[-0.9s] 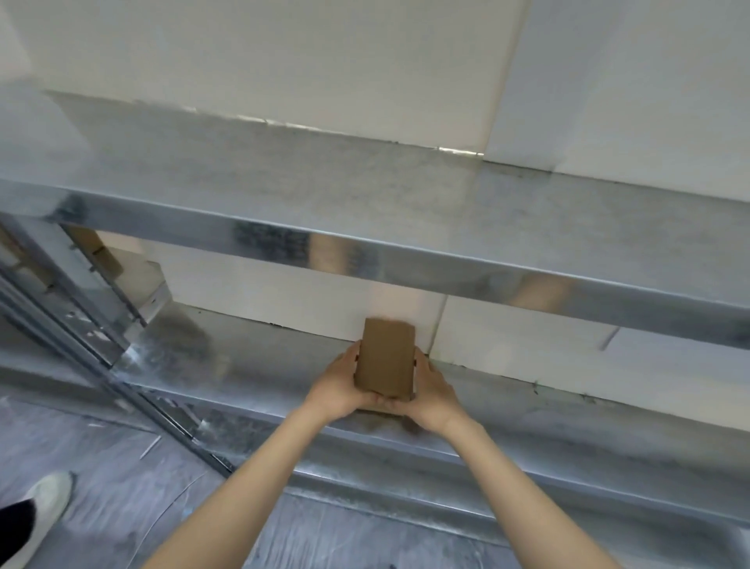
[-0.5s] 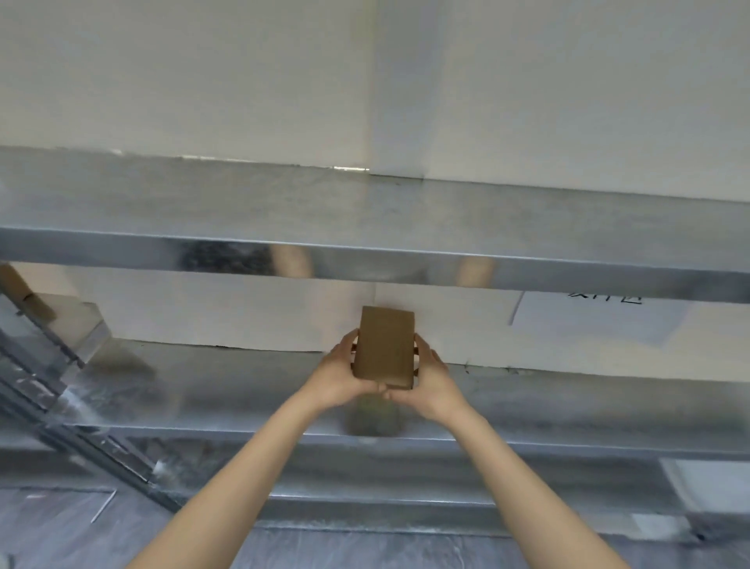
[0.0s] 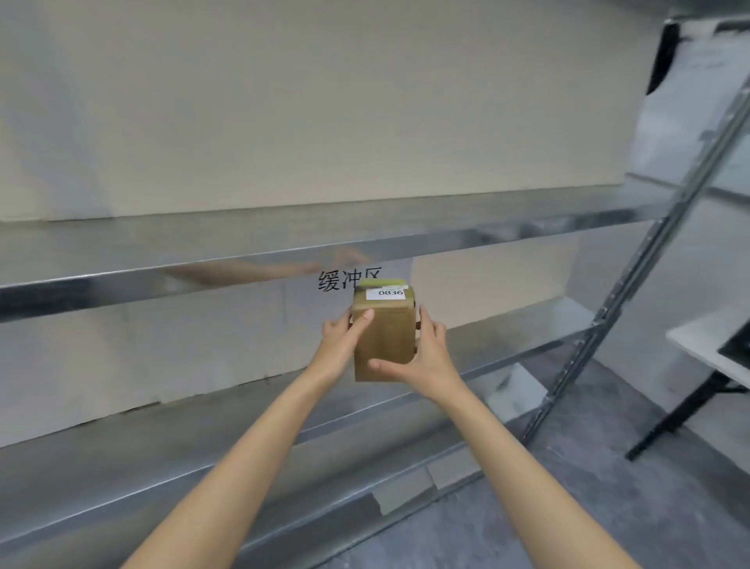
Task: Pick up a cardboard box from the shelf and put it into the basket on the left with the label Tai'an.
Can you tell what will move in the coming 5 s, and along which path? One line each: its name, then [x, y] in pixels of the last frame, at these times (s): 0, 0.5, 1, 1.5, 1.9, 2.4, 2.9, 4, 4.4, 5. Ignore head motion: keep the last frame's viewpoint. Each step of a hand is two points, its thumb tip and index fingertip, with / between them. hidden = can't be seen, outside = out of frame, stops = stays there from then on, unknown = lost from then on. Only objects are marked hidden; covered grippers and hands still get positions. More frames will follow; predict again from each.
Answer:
small cardboard box with yellow Tai'an note and 0836 label: [384, 331] [742, 326] outside outside outside outside outside outside stops
left hand: [371, 309]/[371, 302] [746, 317]/[729, 301] outside outside outside outside outside outside outside outside
right hand: [367, 362]/[420, 302] [721, 349]/outside outside outside outside outside outside outside outside outside

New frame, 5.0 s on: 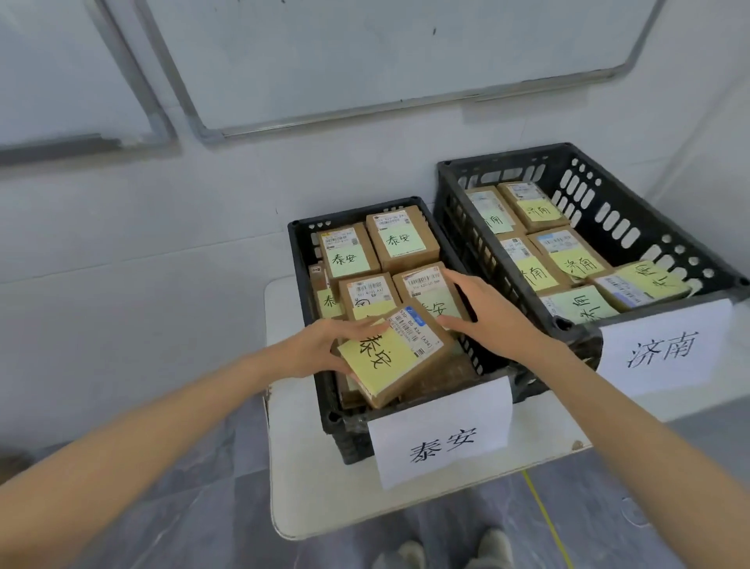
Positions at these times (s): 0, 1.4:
small cardboard box with yellow Tai'an note and 0836 label: [395, 353] [407, 371]
left hand: [359, 370]/[382, 319] [368, 368]/[400, 345]
right hand: [438, 318]/[443, 268] [448, 328]/[451, 275]

